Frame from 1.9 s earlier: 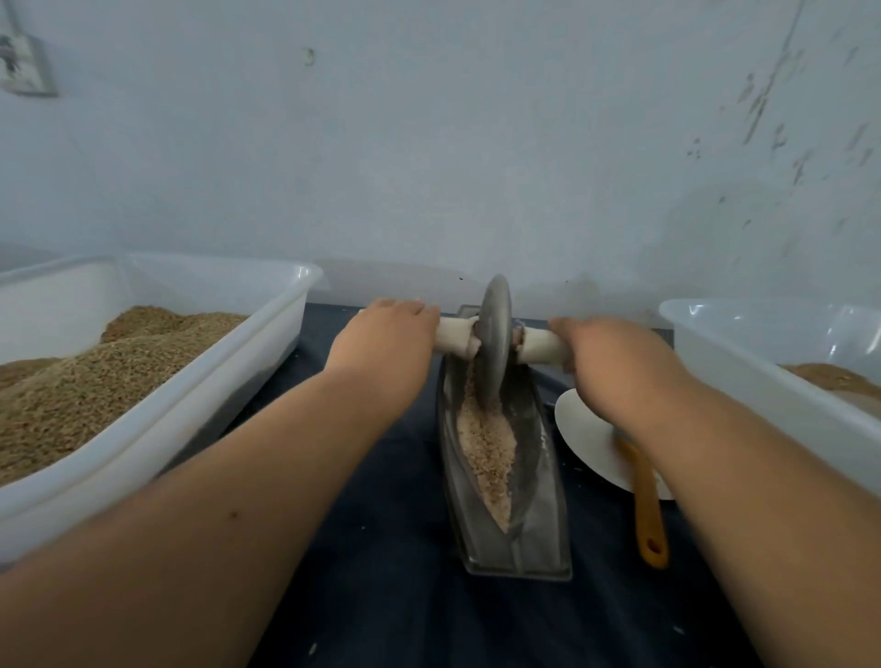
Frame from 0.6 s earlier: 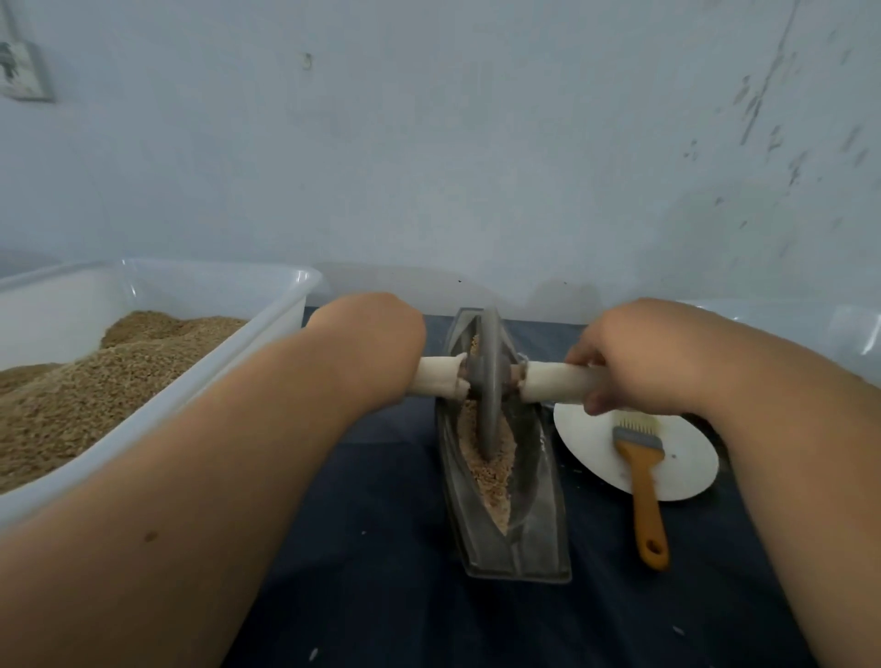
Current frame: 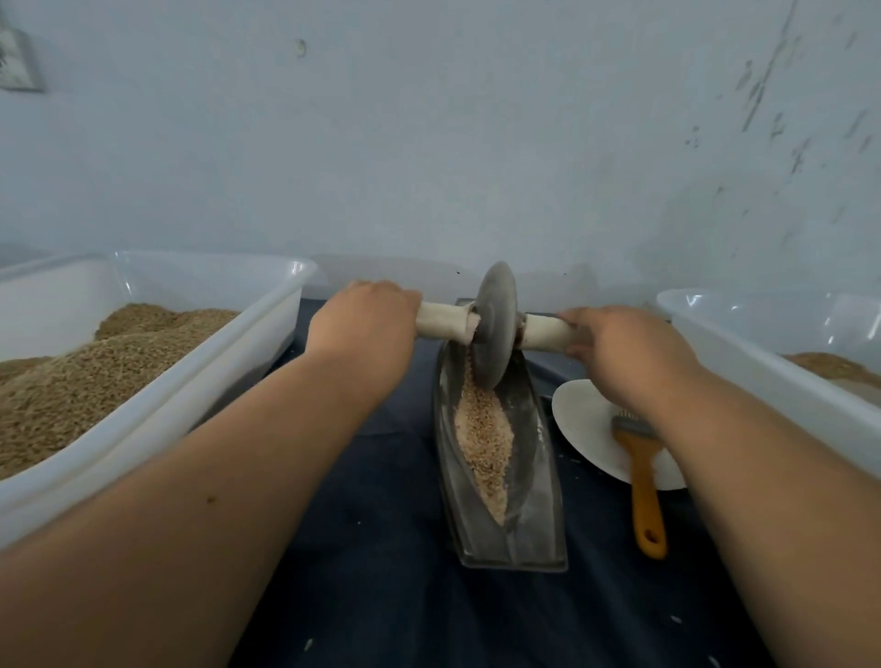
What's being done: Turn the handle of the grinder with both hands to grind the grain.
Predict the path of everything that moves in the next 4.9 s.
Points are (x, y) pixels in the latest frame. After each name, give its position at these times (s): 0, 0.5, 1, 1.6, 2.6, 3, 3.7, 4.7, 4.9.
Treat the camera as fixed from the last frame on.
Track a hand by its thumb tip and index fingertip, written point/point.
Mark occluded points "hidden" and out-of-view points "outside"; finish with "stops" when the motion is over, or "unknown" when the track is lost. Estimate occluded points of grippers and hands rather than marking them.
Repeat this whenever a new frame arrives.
metal grinding wheel with white handles: (496, 326) (485, 358) (483, 354) (477, 336) (486, 372) (482, 340) (486, 373) (483, 342) (479, 328)
left hand: (399, 321)/(413, 300) (391, 361)/(390, 337) (397, 363)/(394, 343) (394, 399)/(419, 337) (414, 380)/(430, 358) (422, 335)/(431, 315) (399, 354)/(415, 338) (411, 337)/(429, 323) (414, 334)/(434, 283)
right hand: (576, 348)/(554, 311) (585, 366)/(572, 360) (537, 369)/(531, 345) (534, 347)/(514, 293) (549, 385)/(514, 354) (546, 358)/(514, 303) (560, 386)/(521, 346) (547, 357)/(521, 323) (542, 345)/(526, 305)

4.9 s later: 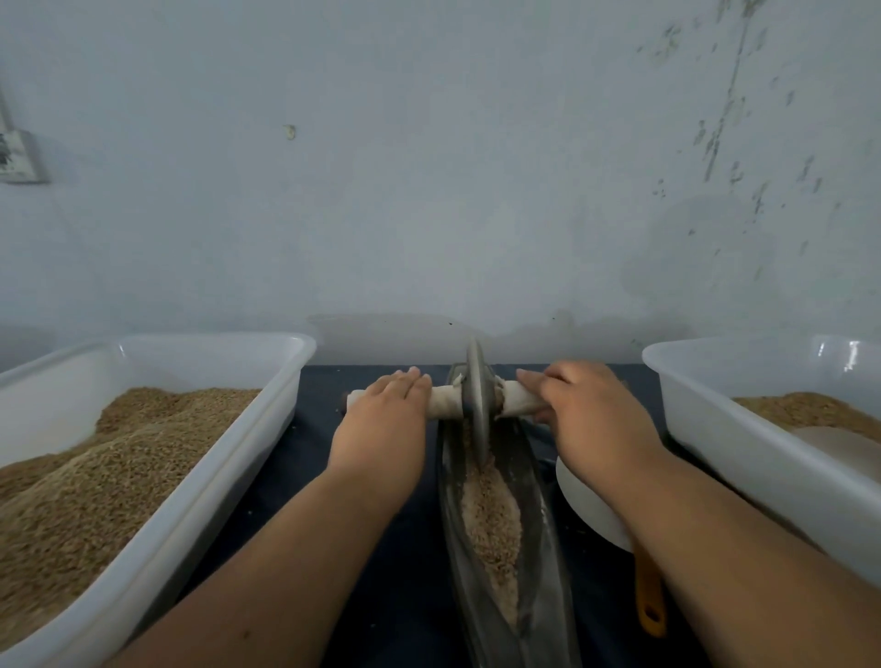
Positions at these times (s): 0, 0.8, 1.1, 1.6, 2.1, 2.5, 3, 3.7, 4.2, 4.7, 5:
metal grinding wheel with white handles: (476, 399) (483, 402) (487, 418) (484, 415) (484, 433) (483, 420) (485, 443) (475, 409) (485, 431) (489, 439) (489, 440)
left hand: (414, 410)/(430, 359) (398, 409)/(430, 352) (414, 420)/(425, 406) (410, 418)/(423, 397) (394, 438)/(406, 417) (404, 420)/(410, 401) (395, 447)/(399, 426) (410, 420)/(417, 400) (408, 448)/(421, 405) (408, 442)/(417, 426) (411, 441)/(423, 425)
right hand: (538, 411)/(519, 373) (543, 417)/(519, 371) (548, 436)/(526, 405) (547, 430)/(524, 400) (554, 458)/(533, 425) (553, 443)/(527, 404) (555, 469)/(549, 443) (536, 414)/(510, 380) (552, 442)/(526, 421) (550, 456)/(530, 435) (551, 458)/(526, 431)

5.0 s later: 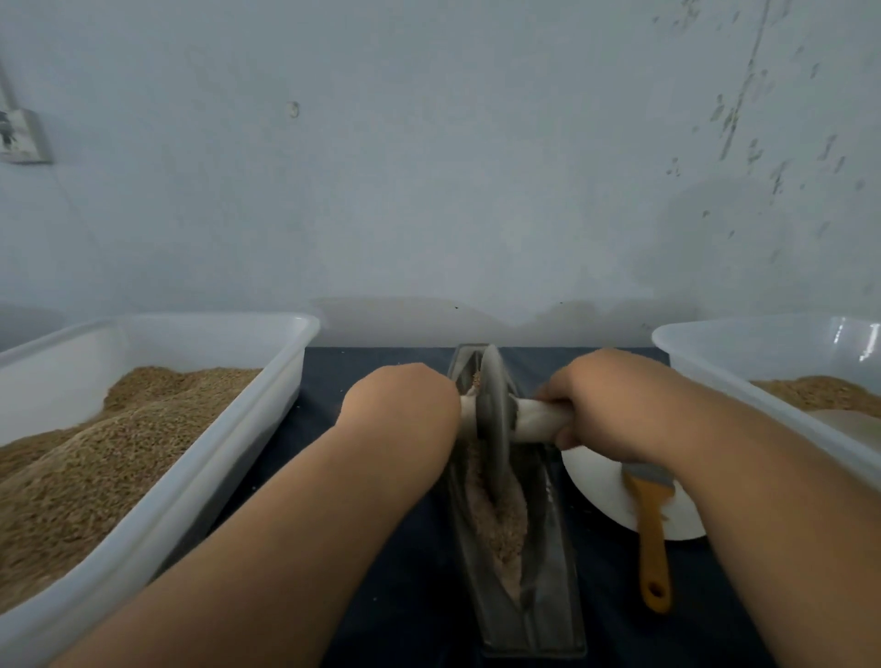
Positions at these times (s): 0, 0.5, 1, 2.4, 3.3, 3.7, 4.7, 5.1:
metal grinding wheel with white handles: (494, 419) (491, 396) (492, 384) (491, 414) (499, 418) (489, 395) (484, 376) (495, 426)
left hand: (415, 419)/(427, 404) (427, 402)/(441, 382) (415, 391)/(433, 362) (406, 416)/(417, 399) (421, 415)/(432, 388) (420, 397)/(426, 371) (410, 384)/(418, 344) (397, 423)/(412, 406)
right hand: (557, 438)/(531, 411) (551, 413)/(527, 389) (543, 395)/(524, 368) (556, 438)/(527, 408) (558, 445)/(530, 411) (543, 405)/(522, 372) (555, 380)/(520, 333) (560, 455)/(534, 420)

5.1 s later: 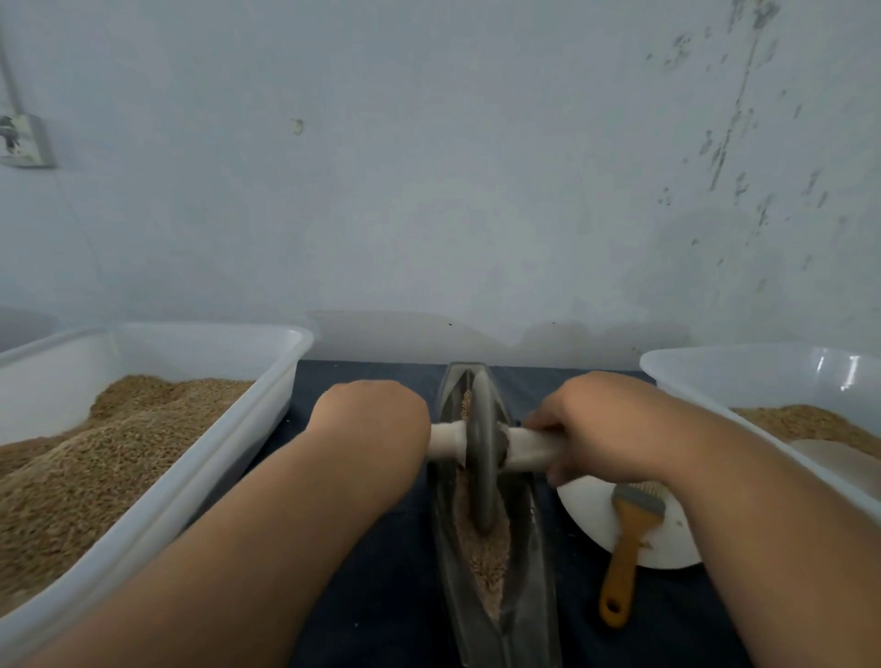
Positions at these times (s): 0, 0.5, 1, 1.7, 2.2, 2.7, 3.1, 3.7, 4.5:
metal grinding wheel with white handles: (483, 446) (474, 397) (488, 460) (485, 414) (478, 417) (482, 453) (476, 409) (482, 468) (483, 424)
left hand: (387, 440)/(402, 423) (391, 410)/(413, 358) (392, 446)/(409, 425) (405, 412)/(417, 384) (389, 422)/(408, 400) (389, 453)/(399, 432) (392, 419)/(422, 380) (396, 459)/(414, 438) (396, 425)/(408, 408)
right hand: (547, 478)/(522, 442) (540, 404)/(511, 356) (555, 496)/(523, 453) (547, 438)/(523, 405) (550, 430)/(523, 401) (554, 470)/(536, 448) (544, 425)/(523, 390) (559, 504)/(545, 471) (544, 440)/(523, 415)

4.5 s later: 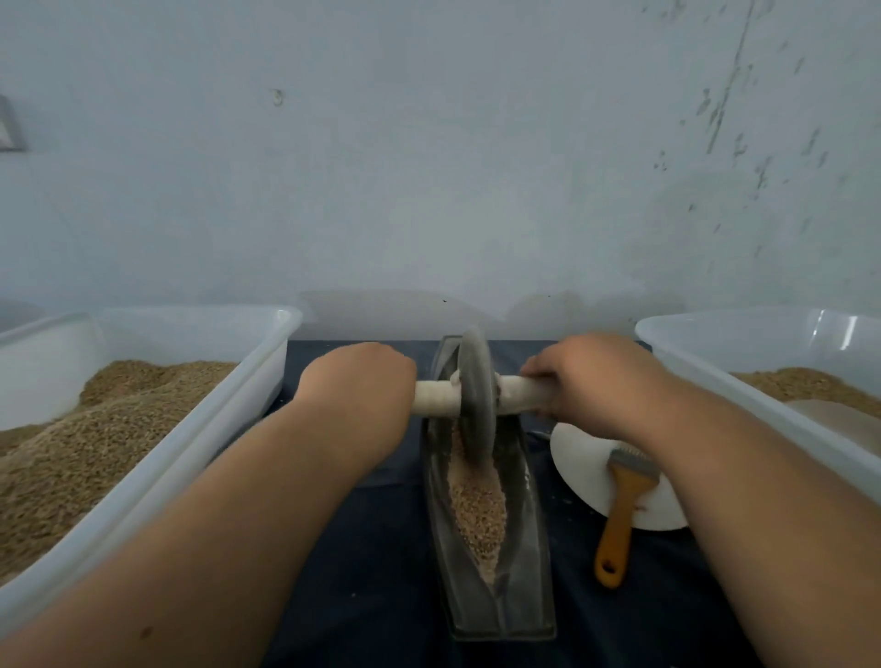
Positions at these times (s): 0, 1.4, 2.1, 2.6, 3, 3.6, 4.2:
metal grinding wheel with white handles: (476, 395) (468, 422) (474, 416) (483, 359) (462, 408) (459, 364) (468, 421)
left hand: (388, 399)/(400, 382) (401, 415)/(411, 356) (455, 452)/(429, 427) (462, 321)/(442, 283) (432, 398)/(417, 350) (436, 334)/(419, 316) (437, 415)/(420, 360)
right hand: (538, 410)/(517, 385) (553, 432)/(523, 393) (488, 425)/(512, 374) (507, 339)/(511, 321) (488, 391)/(500, 381) (482, 318)/(501, 296) (496, 396)/(500, 372)

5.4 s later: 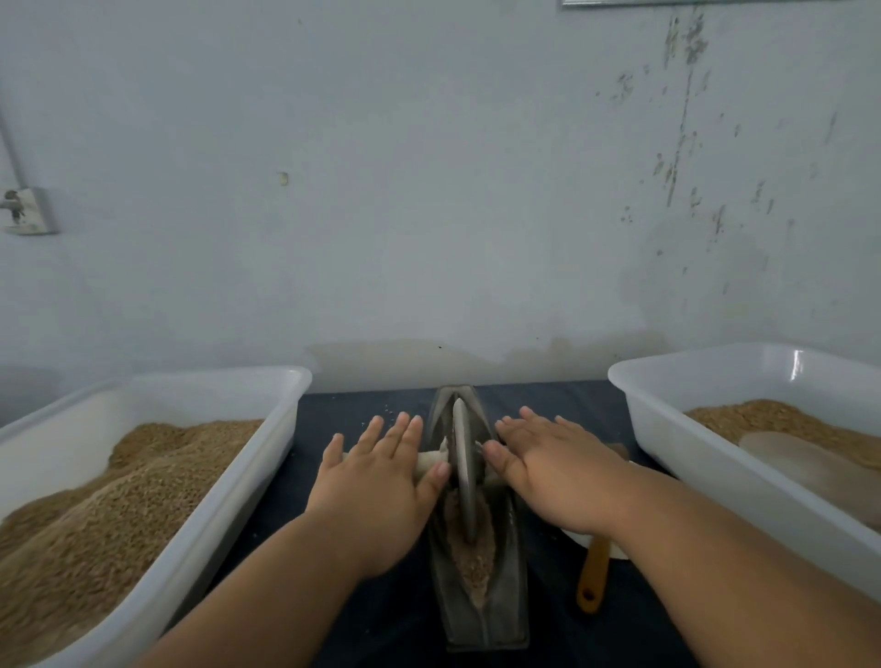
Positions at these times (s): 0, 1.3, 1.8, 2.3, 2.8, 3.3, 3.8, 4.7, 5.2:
metal grinding wheel with white handles: (464, 466) (467, 444) (462, 415) (465, 471) (452, 415) (457, 448) (460, 434) (470, 468) (464, 412)
left hand: (441, 462)/(419, 410) (445, 426)/(419, 391) (446, 380)/(420, 359) (448, 481)/(417, 416) (425, 398)/(418, 379) (431, 435)/(416, 400) (432, 416)/(419, 385) (423, 459)/(426, 410) (430, 390)/(425, 366)
right hand: (487, 447)/(492, 421) (482, 414)/(488, 397) (476, 376)/(491, 356) (482, 461)/(492, 423) (464, 375)/(481, 347) (471, 421)/(483, 393) (478, 406)/(490, 378) (496, 455)/(502, 422) (484, 384)/(496, 353)

